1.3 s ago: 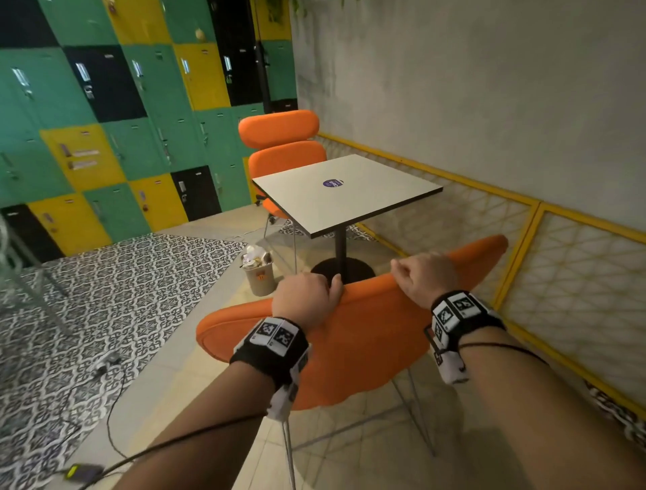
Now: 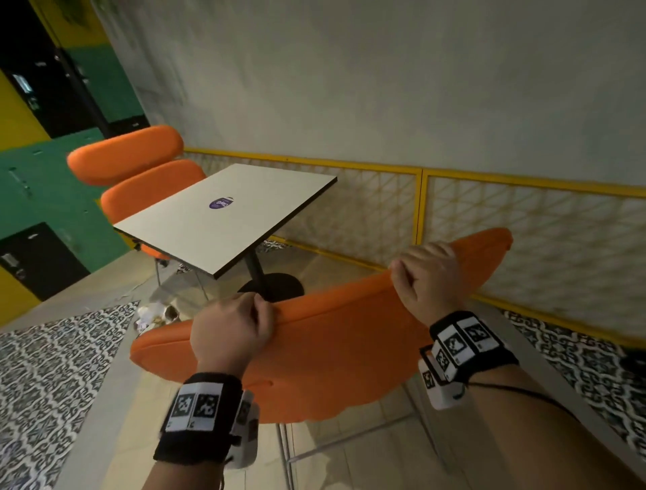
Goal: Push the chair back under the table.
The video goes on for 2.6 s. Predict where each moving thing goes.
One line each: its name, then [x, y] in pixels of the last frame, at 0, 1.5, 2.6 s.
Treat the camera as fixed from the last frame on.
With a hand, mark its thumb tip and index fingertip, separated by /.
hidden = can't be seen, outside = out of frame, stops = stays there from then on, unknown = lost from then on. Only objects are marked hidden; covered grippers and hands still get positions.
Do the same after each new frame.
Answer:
orange chair with metal legs: [331, 343] [343, 173] [326, 171]
left hand: [262, 300]/[256, 330] [316, 160]/[319, 176] [292, 158]/[293, 173]
right hand: [398, 258]/[401, 278] [351, 154]/[342, 151] [329, 149]/[322, 148]

